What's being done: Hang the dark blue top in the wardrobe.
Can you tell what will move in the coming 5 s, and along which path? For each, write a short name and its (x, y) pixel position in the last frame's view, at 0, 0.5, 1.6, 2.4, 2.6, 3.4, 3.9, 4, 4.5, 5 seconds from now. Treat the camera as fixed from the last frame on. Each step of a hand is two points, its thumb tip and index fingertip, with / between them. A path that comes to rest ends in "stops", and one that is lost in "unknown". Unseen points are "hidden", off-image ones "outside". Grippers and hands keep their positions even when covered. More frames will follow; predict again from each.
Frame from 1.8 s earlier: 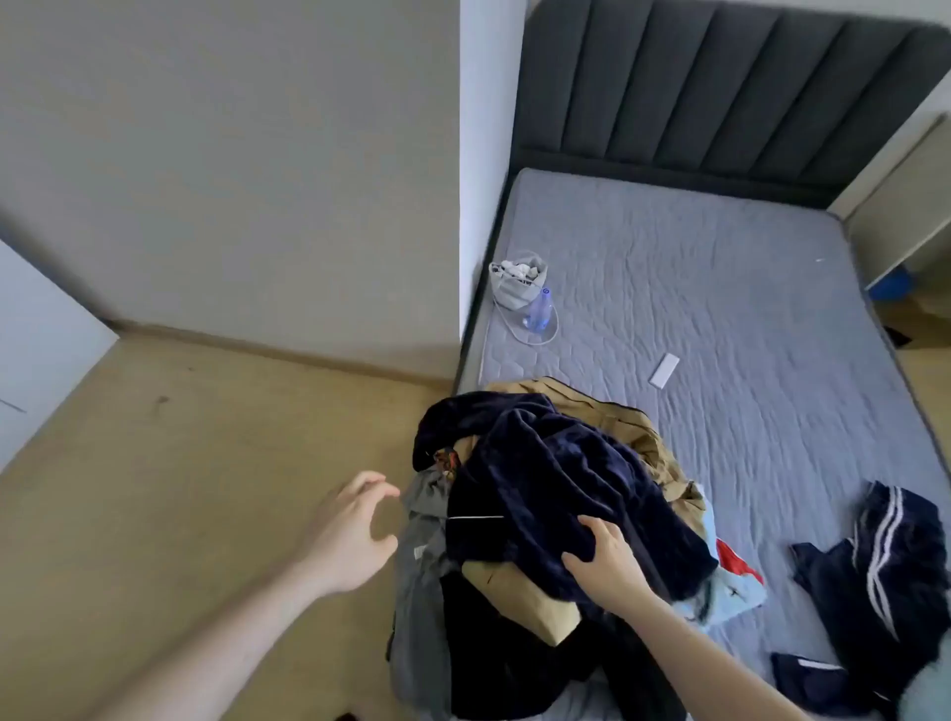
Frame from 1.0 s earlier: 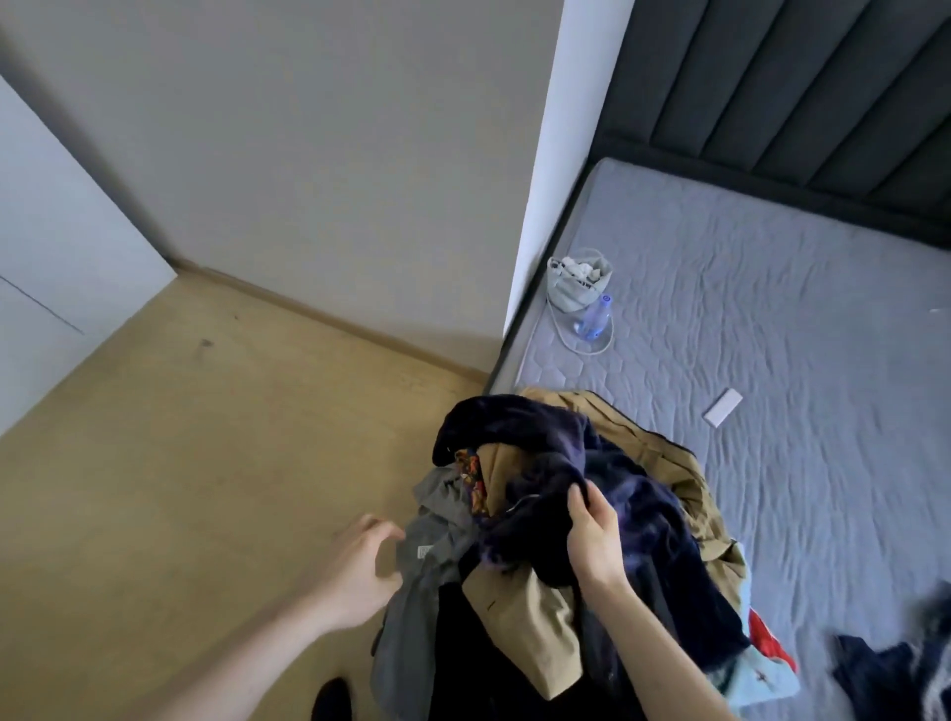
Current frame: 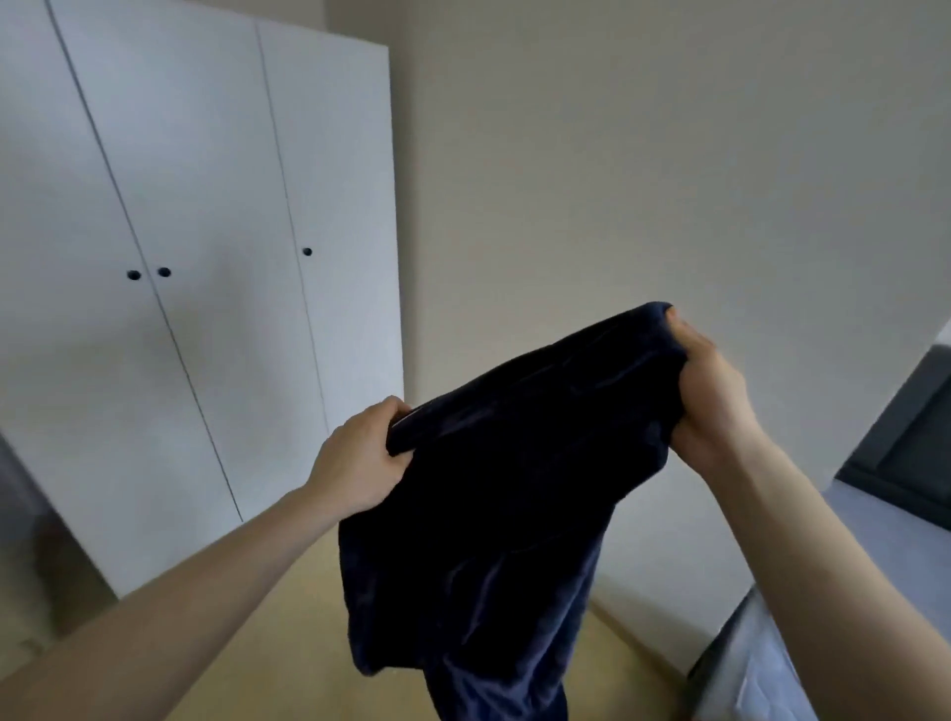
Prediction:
dark blue velvet top: (505, 498) (347, 434) (94, 324) (87, 309) (115, 322) (199, 322) (187, 334) (174, 340) (169, 356) (217, 381)
white middle wardrobe door: (215, 253) (215, 253) (215, 253) (164, 168) (176, 186) (204, 176) (169, 189) stops
left hand: (415, 441)/(412, 427) (245, 349)/(256, 353) (61, 274)/(68, 271) (54, 275)/(58, 270) (89, 279)/(92, 274) (182, 271)/(190, 263) (149, 248)/(156, 223) (136, 265)/(144, 243) (141, 354)/(154, 334) (176, 375)/(178, 375)
right hand: (665, 316)/(633, 323) (440, 312)/(435, 329) (181, 281)/(179, 264) (170, 280)/(159, 271) (185, 286)/(185, 278) (299, 311)/(322, 285) (249, 366)/(260, 365) (254, 348)/(249, 348) (203, 321)/(162, 315) (246, 325)/(221, 327)

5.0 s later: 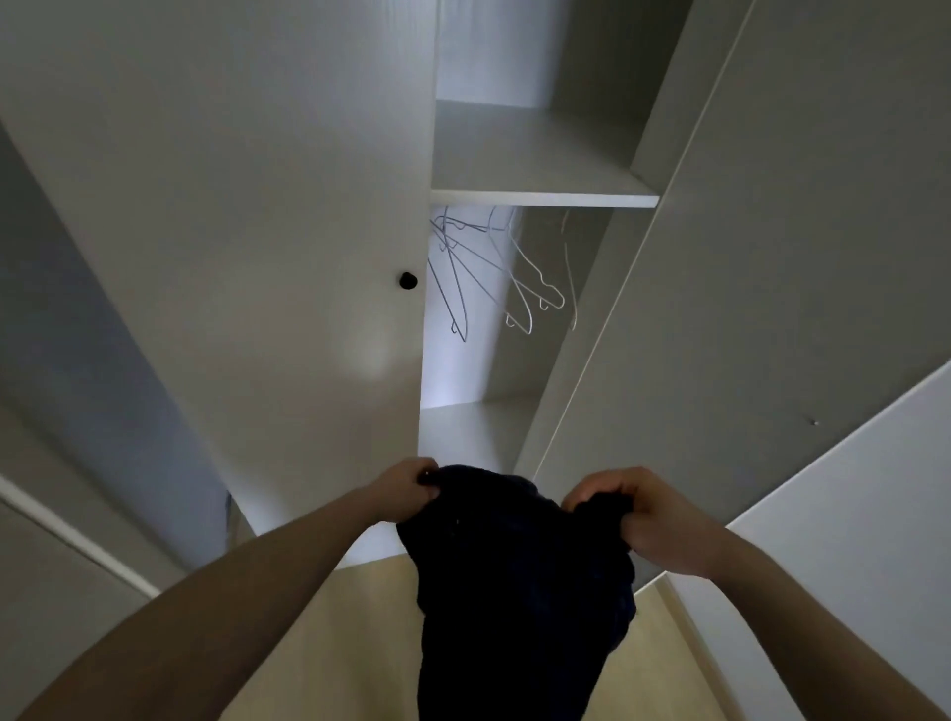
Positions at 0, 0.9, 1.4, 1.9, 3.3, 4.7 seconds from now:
dark blue velvet top: (513, 587) (452, 509) (528, 470) (498, 394) (518, 537) (301, 474)
white left wardrobe door: (275, 253) (275, 253) (275, 253) (275, 253) (40, 344) outside
left hand: (431, 489)/(435, 492) (387, 491)/(392, 489) (480, 433)/(469, 418) (518, 339)/(488, 339) (255, 527)/(277, 506) (242, 373)/(259, 380)
right hand: (619, 528)/(570, 521) (522, 425)/(519, 418) (554, 421)/(563, 408) (523, 345)/(514, 330) (522, 392)/(526, 412) (294, 337)/(295, 323)

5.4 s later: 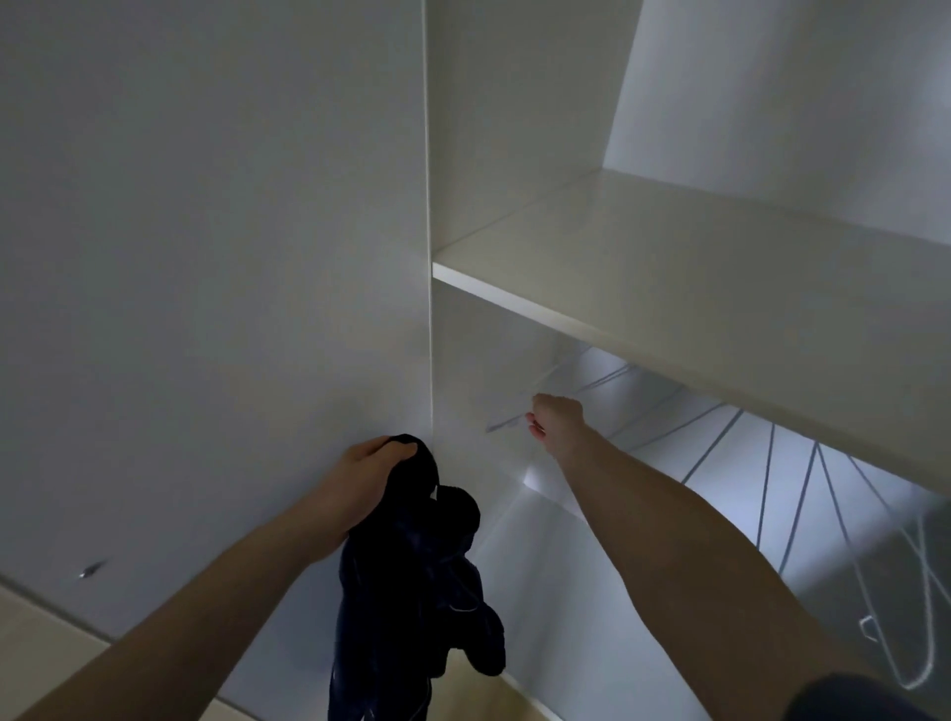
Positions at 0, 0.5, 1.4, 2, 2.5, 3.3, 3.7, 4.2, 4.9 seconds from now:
dark blue velvet top: (409, 580) (411, 569) (401, 555) (415, 550) (410, 537) (355, 635) outside outside hidden
white wire hanger: (565, 394) (550, 382) (555, 396) (573, 399) (559, 395) (500, 543) outside outside hidden
left hand: (413, 447)/(425, 455) (411, 434)/(423, 444) (410, 417)/(420, 430) (429, 415)/(438, 428) (416, 402)/(423, 418) (372, 521)/(362, 540) (331, 618)/(327, 628) outside unknown
right hand: (535, 404)/(534, 405) (524, 373)/(523, 395) (567, 411)/(590, 389) (557, 416)/(581, 424) (560, 366)/(540, 368) (537, 556)/(510, 562) outside unknown

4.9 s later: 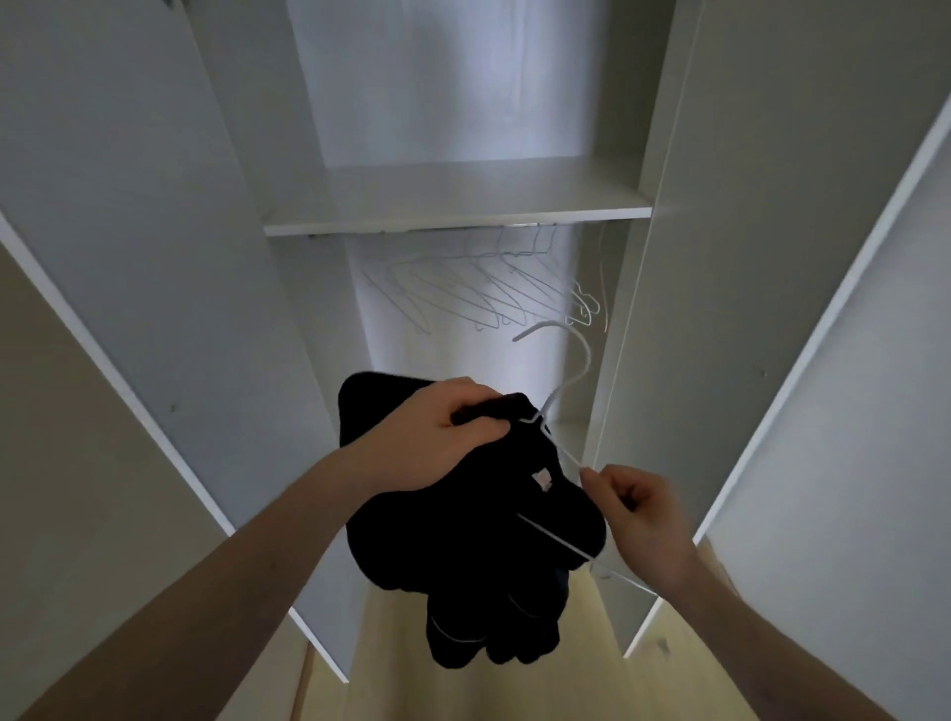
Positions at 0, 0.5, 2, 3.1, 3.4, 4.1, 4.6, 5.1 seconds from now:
dark blue velvet top: (468, 528) (526, 530) (531, 525) (514, 512) (528, 517) (462, 466) (388, 438) (370, 423)
white wire hanger: (535, 468) (575, 456) (505, 432) (528, 414) (530, 407) (467, 384) (380, 349) (375, 354)
left hand: (507, 416)/(522, 415) (522, 380)/(516, 389) (447, 397)/(445, 402) (480, 382)/(460, 416) (490, 373)/(486, 399) (422, 417)/(418, 420) (376, 412)/(366, 422) (350, 388)/(350, 400)
right hand: (582, 475)/(624, 520) (679, 452)/(660, 473) (641, 384)/(649, 384) (618, 414)/(609, 418) (581, 402)/(588, 426) (484, 383)/(492, 407) (379, 363)/(380, 365) (409, 321)/(408, 322)

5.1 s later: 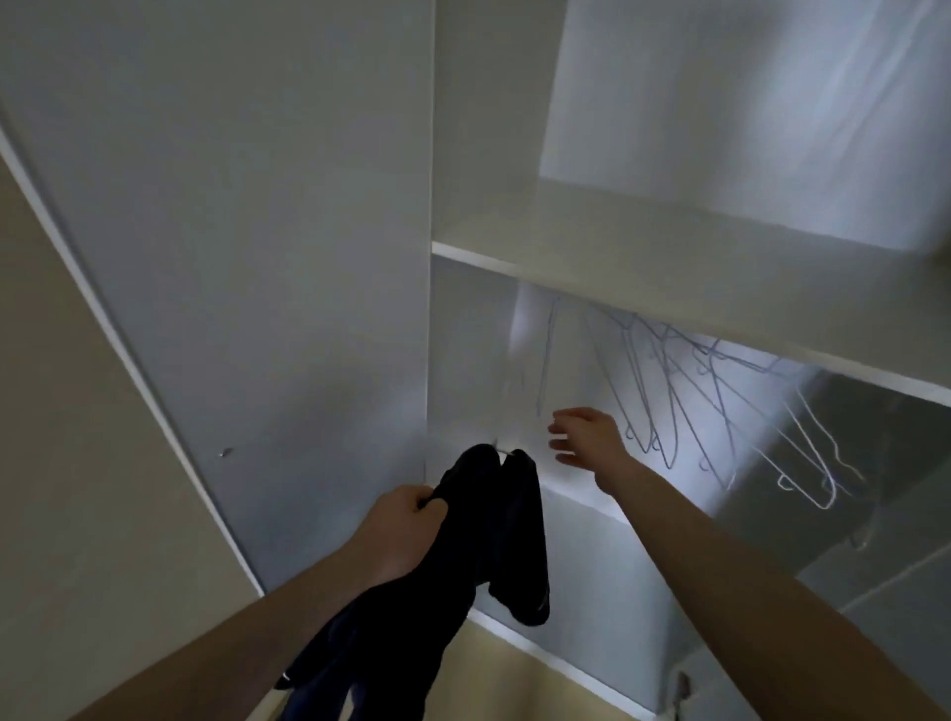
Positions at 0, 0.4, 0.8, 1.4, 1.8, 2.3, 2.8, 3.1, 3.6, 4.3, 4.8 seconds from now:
dark blue velvet top: (438, 572) (442, 552) (461, 487) (473, 452) (478, 488) (489, 479) (509, 436) (519, 418) (509, 445) (507, 417) (495, 436)
white wire hanger: (487, 468) (487, 440) (490, 395) (506, 367) (512, 383) (523, 370) (547, 336) hidden hidden hidden hidden
white wire hanger: (547, 357) (547, 357) (549, 355) (556, 354) (580, 374) (593, 374) (602, 368) (602, 362) (591, 367) (592, 368) (582, 359)
left hand: (436, 502)/(427, 524) (446, 469)/(433, 495) (458, 419)/(450, 442) (479, 397)/(473, 417) (484, 411)/(477, 434) (491, 393)/(487, 413) (525, 349)/(523, 368) (526, 352)/(524, 368) (518, 377)/(515, 395) (518, 338)/(517, 354) (523, 342)/(517, 353)
right hand: (554, 422)/(552, 419) (540, 397)/(559, 393) (542, 387)/(548, 394) (569, 383)/(562, 394) (593, 392)/(583, 402) (611, 392)/(602, 404) (619, 389)/(612, 398) (622, 386)/(615, 395) (611, 389)/(602, 397) (610, 385)/(604, 391) (605, 376)/(599, 388)

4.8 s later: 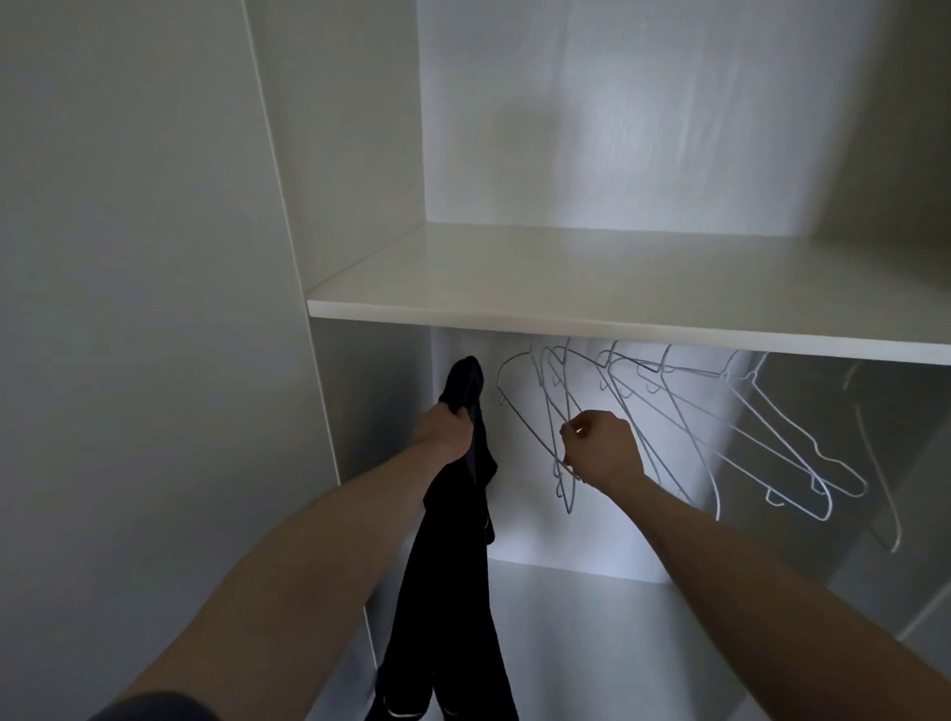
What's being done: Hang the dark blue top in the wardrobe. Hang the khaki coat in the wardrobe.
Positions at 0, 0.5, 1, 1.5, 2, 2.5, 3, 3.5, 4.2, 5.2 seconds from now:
dark blue velvet top: (453, 543) (470, 499) (501, 522) (501, 522) (501, 522) hidden hidden hidden hidden hidden
white wire hanger: (538, 412) (539, 418) (547, 430) (630, 593) outside hidden hidden hidden hidden hidden
left hand: (459, 407)/(453, 422) (464, 449)/(456, 440) (478, 463)/(484, 448) (503, 572)/(503, 536) outside unknown
right hand: (572, 426)/(568, 442) (579, 429)/(572, 441) (582, 439)/(581, 454) (736, 667)/(715, 667) outside unknown

